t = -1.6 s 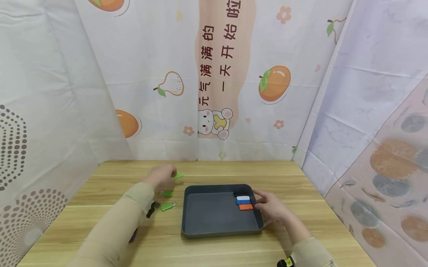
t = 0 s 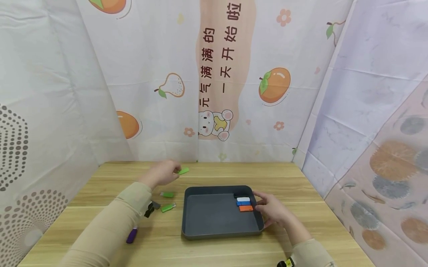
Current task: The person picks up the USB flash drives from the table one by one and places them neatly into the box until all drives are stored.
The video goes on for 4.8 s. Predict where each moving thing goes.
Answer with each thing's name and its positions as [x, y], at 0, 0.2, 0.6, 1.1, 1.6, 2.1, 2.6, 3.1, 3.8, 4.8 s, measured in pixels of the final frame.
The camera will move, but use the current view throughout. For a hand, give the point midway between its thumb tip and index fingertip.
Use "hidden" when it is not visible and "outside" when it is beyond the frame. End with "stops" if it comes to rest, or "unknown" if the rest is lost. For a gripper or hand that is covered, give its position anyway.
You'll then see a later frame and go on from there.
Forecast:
green USB flash drive: [183, 171] [187, 173] [194, 177] [207, 181] [218, 183] [225, 183] [231, 188] [231, 193] stops
left hand: [177, 176] [180, 178] [188, 182] [200, 186] [211, 187] [218, 187] [223, 192] [222, 194] [221, 197] [224, 198]

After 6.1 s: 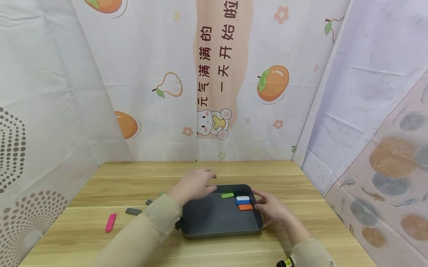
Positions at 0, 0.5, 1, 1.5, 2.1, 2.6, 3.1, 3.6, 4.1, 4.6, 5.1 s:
left hand: [215, 185] [203, 182] [191, 180] [173, 182] [162, 188] [162, 192] [161, 195] [161, 198] stops

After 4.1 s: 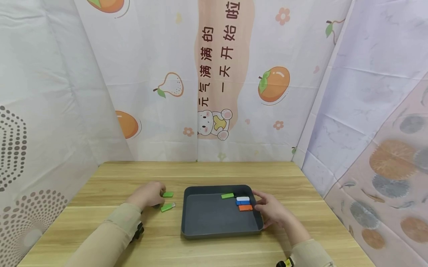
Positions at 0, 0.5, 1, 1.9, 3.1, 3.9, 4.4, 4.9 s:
green USB flash drive: [168, 194] [168, 194] [168, 194] [169, 188] [180, 182] [193, 182] [202, 181] [209, 181]
left hand: [161, 199] [158, 199] [158, 199] [160, 194] [171, 188] [184, 187] [194, 186] [202, 186]

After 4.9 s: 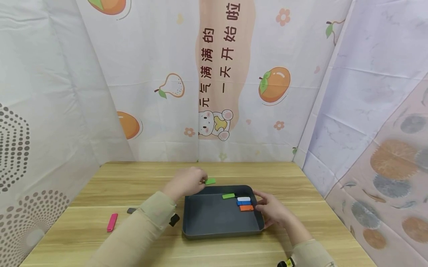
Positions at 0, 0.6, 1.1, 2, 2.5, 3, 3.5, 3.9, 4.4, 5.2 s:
green USB flash drive: [210, 181] [216, 182] [221, 184] [230, 190] [231, 196] stops
left hand: [203, 186] [208, 187] [214, 188] [222, 195] [223, 200] [224, 203] [223, 203] [223, 201] [223, 201] [226, 197]

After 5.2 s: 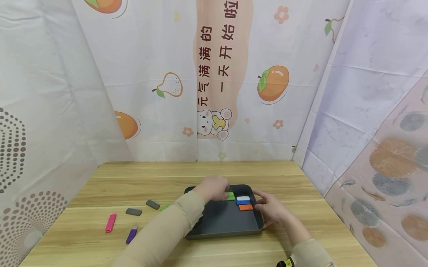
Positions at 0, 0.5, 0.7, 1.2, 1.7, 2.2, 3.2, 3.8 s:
left hand: [225, 197] [223, 187] [220, 185] [211, 183] [198, 181] [184, 184] [169, 199] [162, 208]

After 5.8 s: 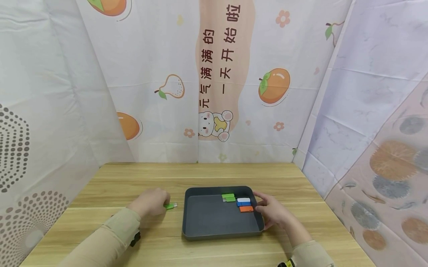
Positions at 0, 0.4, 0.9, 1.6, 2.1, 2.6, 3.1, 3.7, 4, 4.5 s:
green USB flash drive: [171, 206] [171, 204] [171, 197] [176, 192] [188, 190] [199, 189] [208, 187] [219, 186] [222, 185] [227, 191]
left hand: [160, 212] [161, 210] [162, 203] [167, 198] [180, 196] [192, 194] [201, 193] [212, 191] [215, 190] [220, 196]

